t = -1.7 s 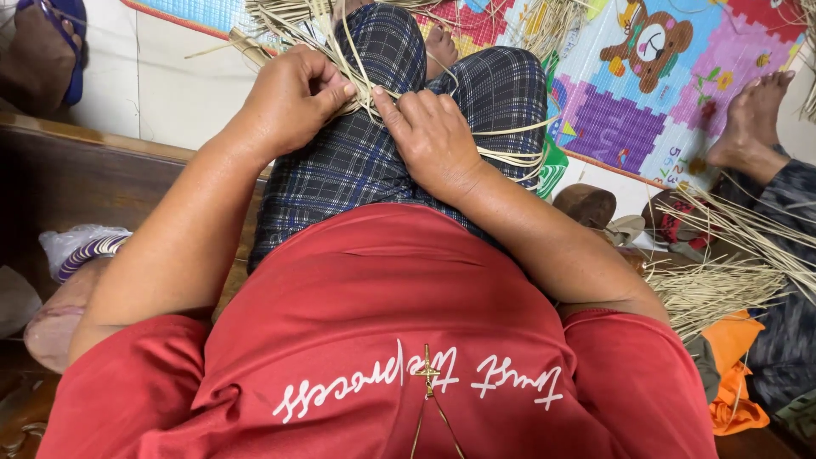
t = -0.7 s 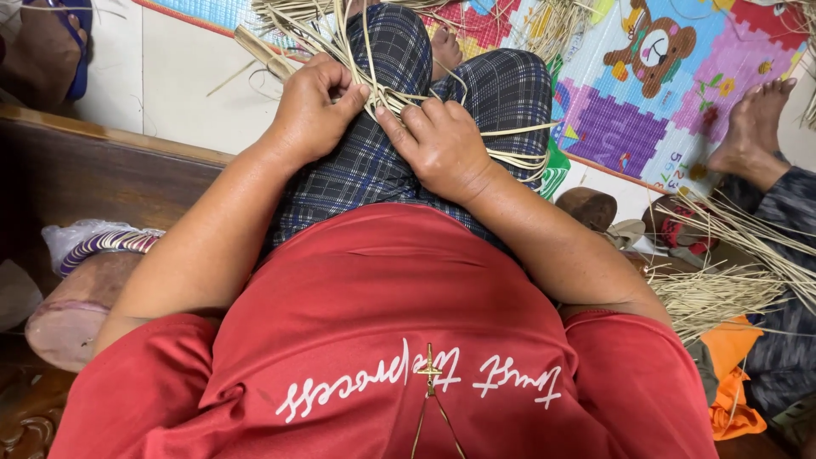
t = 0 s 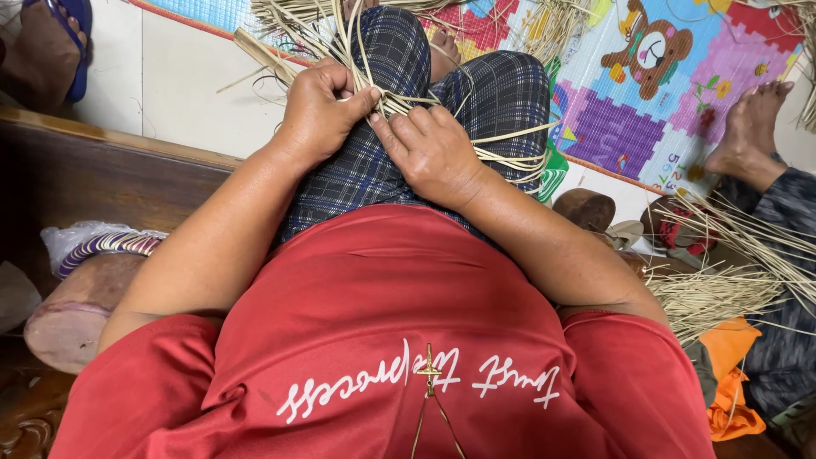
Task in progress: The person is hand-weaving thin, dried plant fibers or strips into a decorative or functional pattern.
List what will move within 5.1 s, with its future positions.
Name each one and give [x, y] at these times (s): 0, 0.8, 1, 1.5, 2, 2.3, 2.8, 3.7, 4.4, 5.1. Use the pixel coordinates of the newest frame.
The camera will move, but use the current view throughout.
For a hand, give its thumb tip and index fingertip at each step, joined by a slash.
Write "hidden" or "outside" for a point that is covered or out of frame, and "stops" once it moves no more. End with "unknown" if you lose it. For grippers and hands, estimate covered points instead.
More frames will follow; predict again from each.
partly woven bunch of dried fiber strips: [380, 99] [382, 99] [383, 99] [383, 100] [382, 94] [377, 85] [377, 78] [356, 60] stops
left hand: [372, 93]/[345, 111] [374, 93]/[344, 111] [377, 96]/[346, 114] [379, 95]/[353, 115] [372, 91]/[344, 112] [366, 81]/[338, 103] [365, 82]/[346, 102] [343, 86]/[337, 86] [346, 95]/[341, 82] [347, 96]/[343, 82]
right hand: [388, 140]/[373, 113] [450, 184]/[446, 168] [447, 203]/[429, 172] [487, 209]/[483, 188] [545, 267]/[554, 272] [544, 243]/[534, 229] [536, 17]/[530, 7] outside outside outside

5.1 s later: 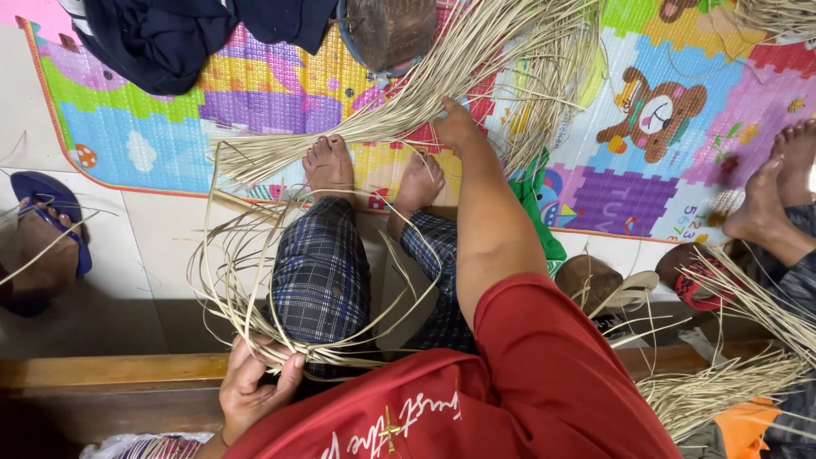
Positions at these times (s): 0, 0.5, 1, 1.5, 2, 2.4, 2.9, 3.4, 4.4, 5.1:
partly woven bunch of dried fiber strips: [303, 352] [306, 354] [313, 362] [326, 377] [309, 427] [321, 420] stops
single long dried fiber strip: hidden [453, 98] [677, 88] [533, 221] [291, 444] outside outside [452, 457] outside [477, 426]
left hand: [304, 360]/[296, 352] [304, 355]/[297, 350] [309, 358]/[298, 366] [321, 370]/[299, 386] [280, 422]/[281, 407] outside outside [70, 426]/[85, 444] outside [446, 418]/[459, 401]
right hand: [437, 123]/[445, 99] [475, 86]/[478, 78] [779, 63]/[763, 77] [709, 252]/[685, 256] [415, 431]/[399, 434] outside outside [564, 426]/outside [513, 407]/[490, 365] [459, 426]/[454, 410]

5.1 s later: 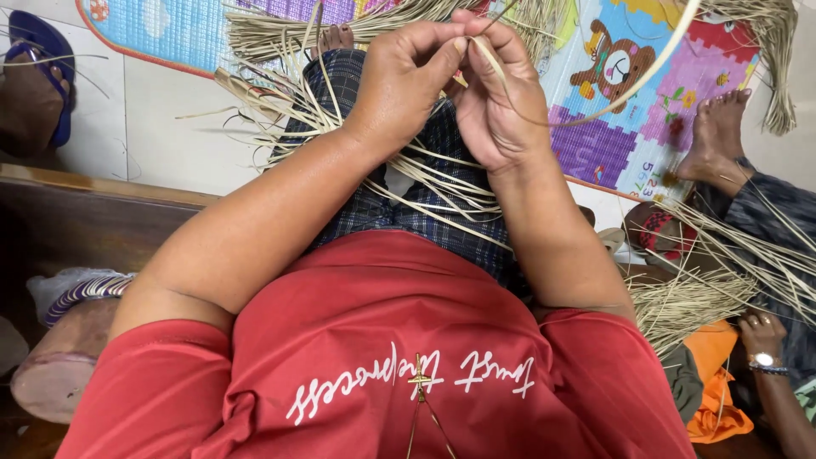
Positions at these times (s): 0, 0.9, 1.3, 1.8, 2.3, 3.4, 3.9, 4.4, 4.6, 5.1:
single long dried fiber strip: [491, 57] [537, 65] [535, 29] [548, 59] [515, 47] [488, 10] [485, 7] outside [419, 49] [434, 57]
left hand: [466, 49]/[478, 34] [478, 41]/[479, 52] [462, 60]/[463, 67] [434, 82]/[426, 92] [378, 92]/[379, 106] outside/[280, 9] unknown
right hand: [477, 50]/[475, 31] [537, 27]/[534, 18] [582, 11]/outside [616, 8]/[615, 5] [610, 20]/[608, 8] [645, 42]/[648, 23] [645, 32]/[643, 25] [539, 14]/[516, 22] [453, 35]/[437, 34] [468, 25]/[463, 40]

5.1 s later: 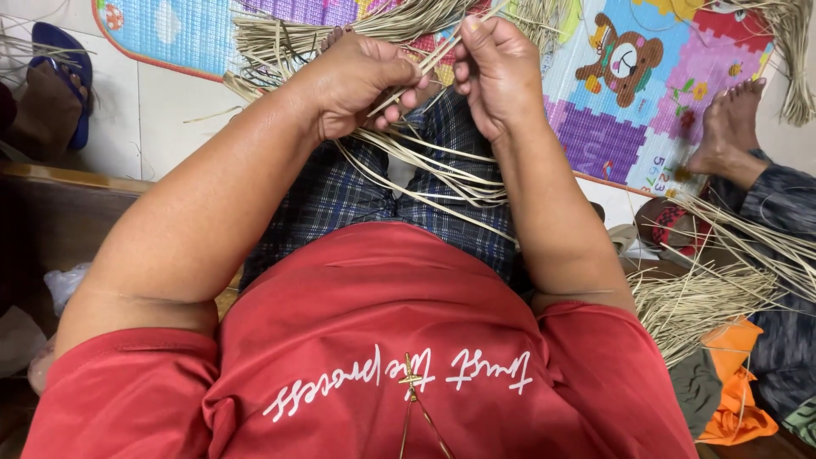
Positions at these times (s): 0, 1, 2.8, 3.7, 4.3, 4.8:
partly woven bunch of dried fiber strips: [363, 136] [363, 136] [363, 136] [319, 130] [324, 128] [328, 131]
single long dried fiber strip: [436, 56] [441, 45] [318, 85] [328, 122] [332, 121] [334, 124]
left hand: [418, 70]/[423, 83] [414, 64]/[421, 72] [284, 75]/[287, 59] [308, 129]/[302, 135] [307, 125]/[300, 129] [313, 133]/[311, 132]
right hand: [470, 22]/[466, 38] [471, 22]/[467, 35] [367, 86]/[360, 87] [354, 119]/[358, 123] stops

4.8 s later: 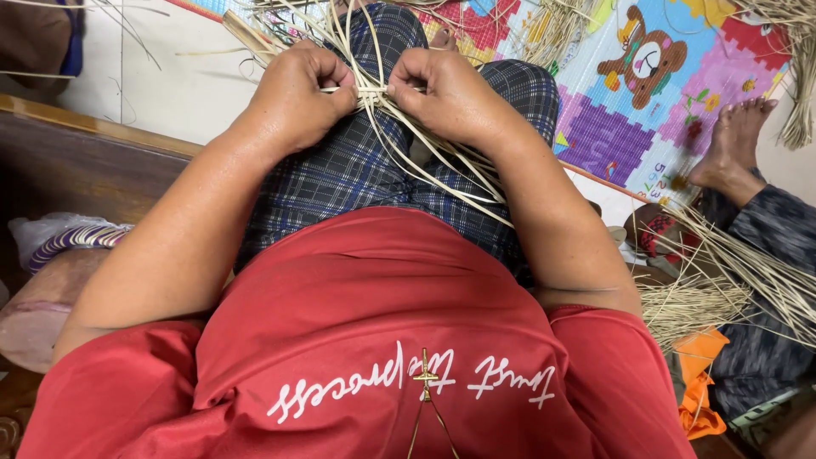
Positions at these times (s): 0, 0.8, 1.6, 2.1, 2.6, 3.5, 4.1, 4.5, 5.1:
right hand: [394, 91]/[396, 98] [385, 160]/[375, 129] [392, 142]/[390, 101] [384, 159]/[378, 116] [379, 155]/[370, 102] [380, 144]/[367, 88] stops

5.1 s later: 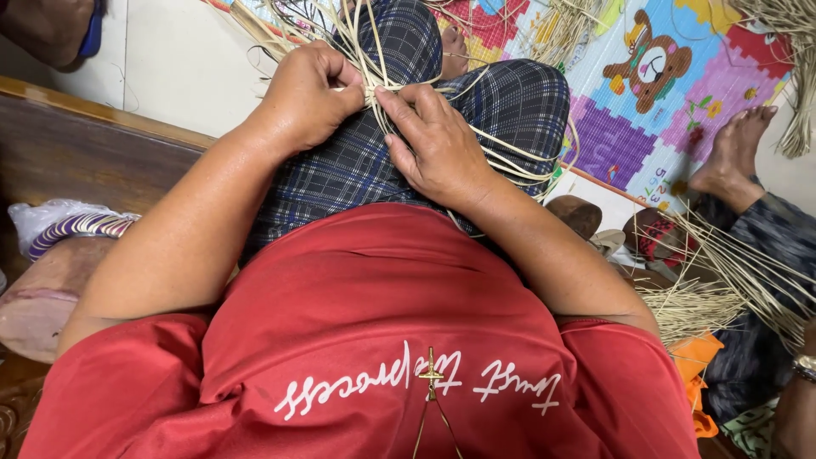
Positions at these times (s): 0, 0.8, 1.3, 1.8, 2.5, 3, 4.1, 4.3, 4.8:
right hand: [393, 139]/[380, 87] [395, 87]/[376, 76] [370, 70]/[370, 75] [377, 99]/[381, 95] [381, 130]/[382, 124] [381, 135]/[379, 124] [398, 115]/[391, 112] [416, 101]/[409, 71] [426, 90]/[422, 64]

